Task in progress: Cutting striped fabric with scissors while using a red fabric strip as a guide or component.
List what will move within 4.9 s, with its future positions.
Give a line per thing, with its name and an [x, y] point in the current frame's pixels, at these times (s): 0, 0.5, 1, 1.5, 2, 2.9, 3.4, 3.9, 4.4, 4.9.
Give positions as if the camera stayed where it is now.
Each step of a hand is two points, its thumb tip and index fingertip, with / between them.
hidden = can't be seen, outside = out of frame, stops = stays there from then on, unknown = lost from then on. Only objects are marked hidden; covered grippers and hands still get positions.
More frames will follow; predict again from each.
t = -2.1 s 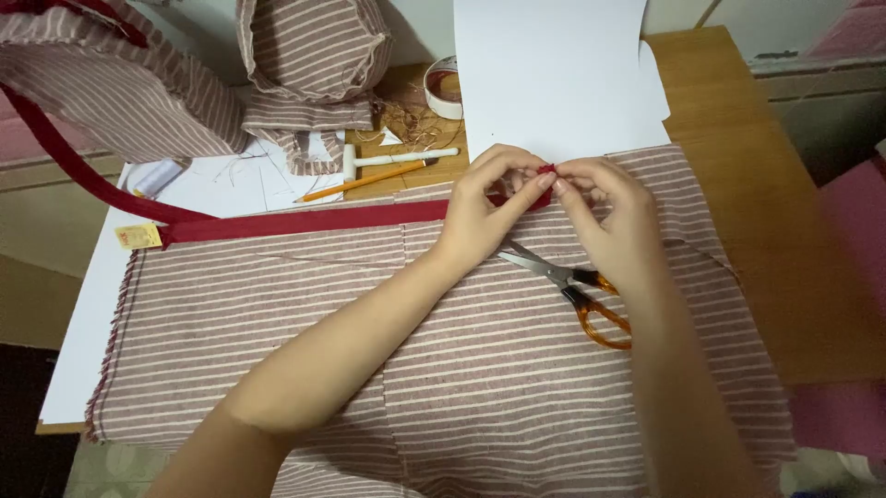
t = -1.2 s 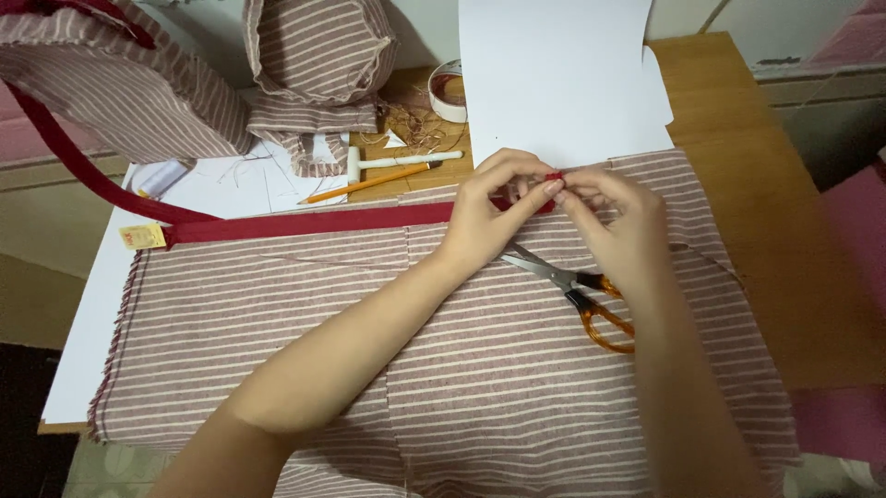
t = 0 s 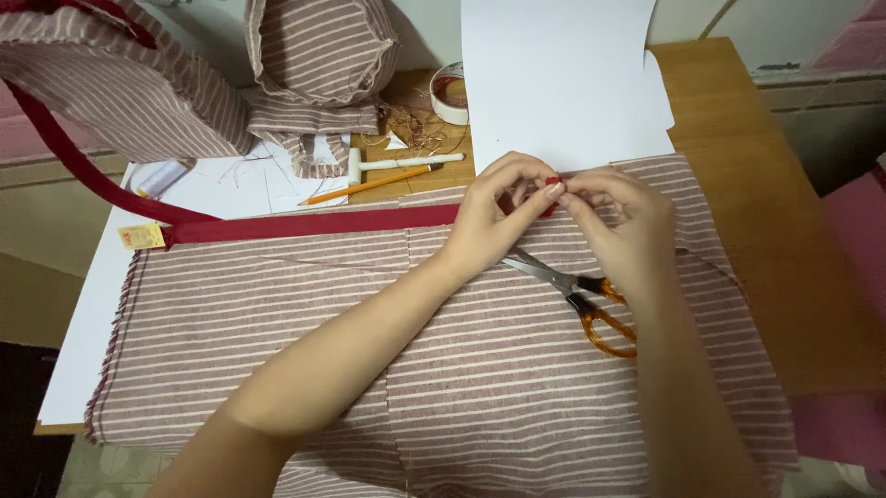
left hand: [559, 191]/[559, 181] [559, 192]/[560, 177] [548, 181]/[547, 174] [551, 184]/[551, 175] [556, 191]/[555, 180] [558, 189]/[558, 180] [562, 186]/[551, 165] [554, 182]/[554, 175] [554, 184]/[554, 156] [554, 182]/[559, 175]

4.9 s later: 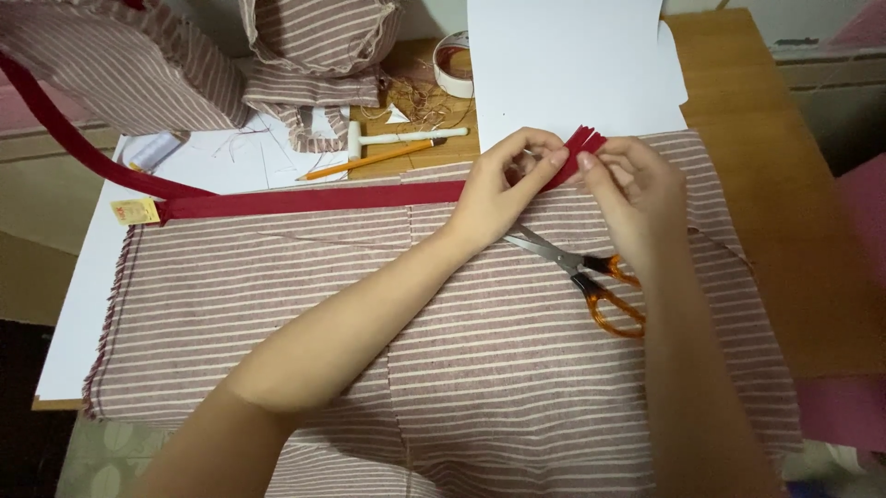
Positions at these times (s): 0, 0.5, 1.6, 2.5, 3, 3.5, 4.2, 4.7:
right hand: [581, 164]/[582, 158] [582, 166]/[586, 156] [585, 165]/[589, 156] [582, 165]/[579, 158] [582, 159]/[582, 153] [588, 169]/[589, 159] [579, 179]/[581, 171] [570, 180]/[576, 174]

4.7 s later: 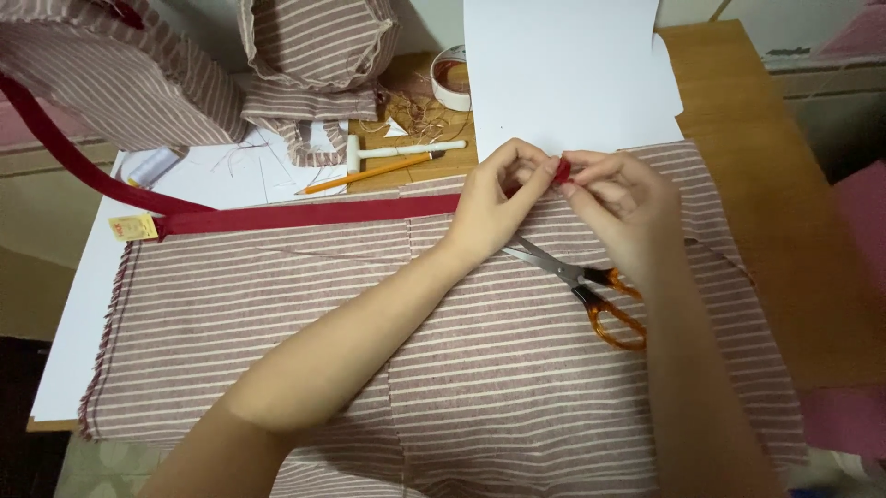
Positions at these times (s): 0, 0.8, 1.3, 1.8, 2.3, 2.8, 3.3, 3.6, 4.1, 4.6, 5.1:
long red zipper strip: [335, 212] [336, 208] [321, 209] [311, 209] [310, 214] [298, 215] [314, 220] [341, 240] stops
orange-handled scissors: [574, 277] [574, 277] [574, 277] [580, 278] [572, 285] [655, 301] [657, 151] [764, 130] [745, 136] [726, 134] [706, 142]
left hand: [553, 165]/[554, 166] [561, 177]/[577, 155] [531, 144]/[538, 153] [514, 136]/[521, 143] [514, 139]/[518, 137] [517, 131]/[518, 124] [529, 145]/[534, 144] [528, 138]/[564, 129] [394, 161]/[408, 151] [383, 142]/[407, 136] [378, 32]/[374, 26]
right hand: [569, 193]/[575, 187] [577, 188]/[587, 179] [606, 305]/[592, 292] [601, 320]/[608, 297] [593, 330]/[591, 270] [659, 328]/[653, 289] [649, 179]/[623, 141] [726, 177]/[727, 120] [697, 197]/[714, 127] [685, 200]/[703, 122] [667, 210]/[685, 129]

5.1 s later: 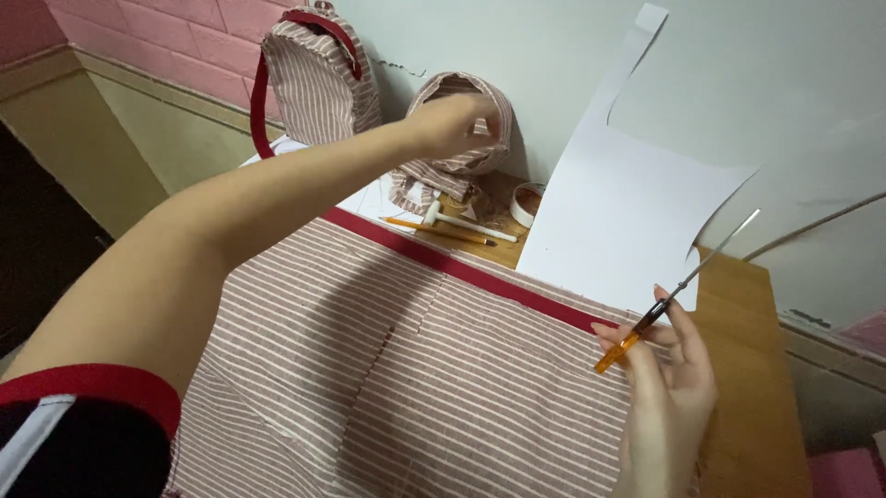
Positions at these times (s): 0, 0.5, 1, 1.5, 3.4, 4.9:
orange-handled scissors: [667, 300] [666, 297] [663, 291] [621, 302] [724, 448] [724, 448]
large striped fabric sheet: [422, 385] [422, 385] [422, 385] [422, 385] [457, 419] [419, 454]
thin strand of thread: hidden [541, 84] [539, 103] hidden hidden hidden
left hand: [494, 147]/[493, 143] [532, 50]/[532, 46] [526, 70]/[530, 69] [398, 250]/[409, 226] [164, 474]/[171, 470] outside
right hand: [626, 335]/[660, 290] [626, 331]/[662, 289] [624, 331]/[655, 288] [599, 350]/[623, 301] outside outside

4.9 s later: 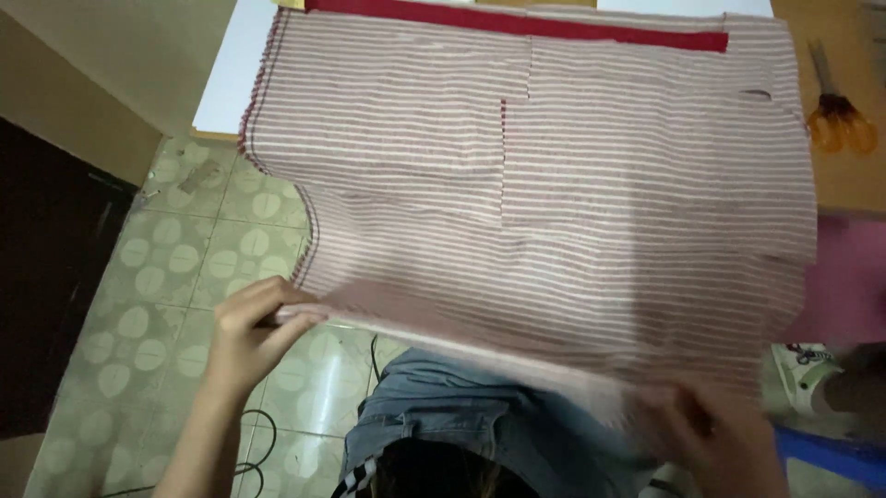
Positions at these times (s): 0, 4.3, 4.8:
large striped fabric sheet: [540, 214] [505, 192] [505, 192]
left hand: [324, 318]/[318, 307] [262, 239]/[268, 244] [517, 128]/[520, 137]

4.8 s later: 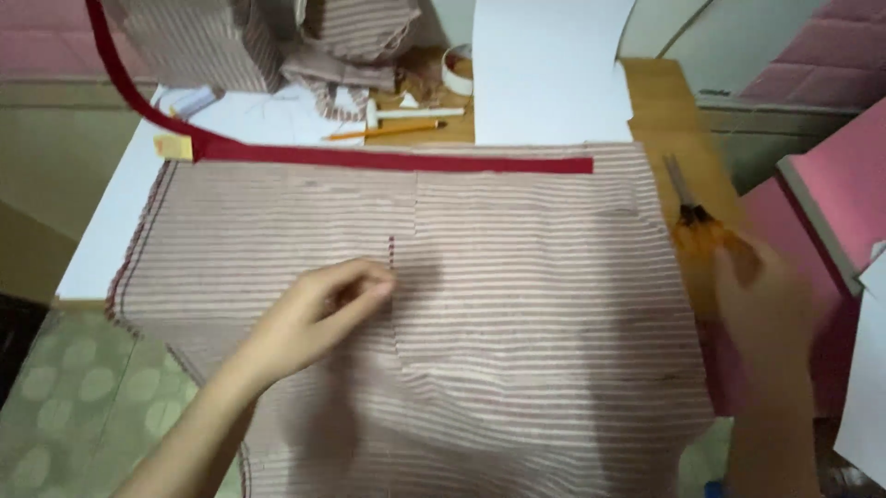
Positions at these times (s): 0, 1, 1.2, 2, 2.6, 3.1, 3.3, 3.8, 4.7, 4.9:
orange-handled scissors: [692, 212] [723, 96] [667, 95] [565, 151] [540, 165] [548, 162] [548, 161] [551, 157] [549, 164] [547, 164]
left hand: [384, 291]/[394, 293] [562, 165]/[567, 152] [559, 155]/[571, 135] [456, 93]/[497, 96] [499, 105]/[500, 124] [515, 105]/[526, 117] [517, 109]/[528, 116] [519, 116]/[530, 124] stops
right hand: [723, 257]/[735, 240] [676, 144]/[699, 110] [642, 149]/[652, 113] [562, 183]/[565, 159] [540, 193]/[534, 178] [553, 184]/[536, 194] [553, 181]/[535, 193] [557, 178]/[544, 204] [550, 185]/[541, 197] [548, 186]/[538, 195]

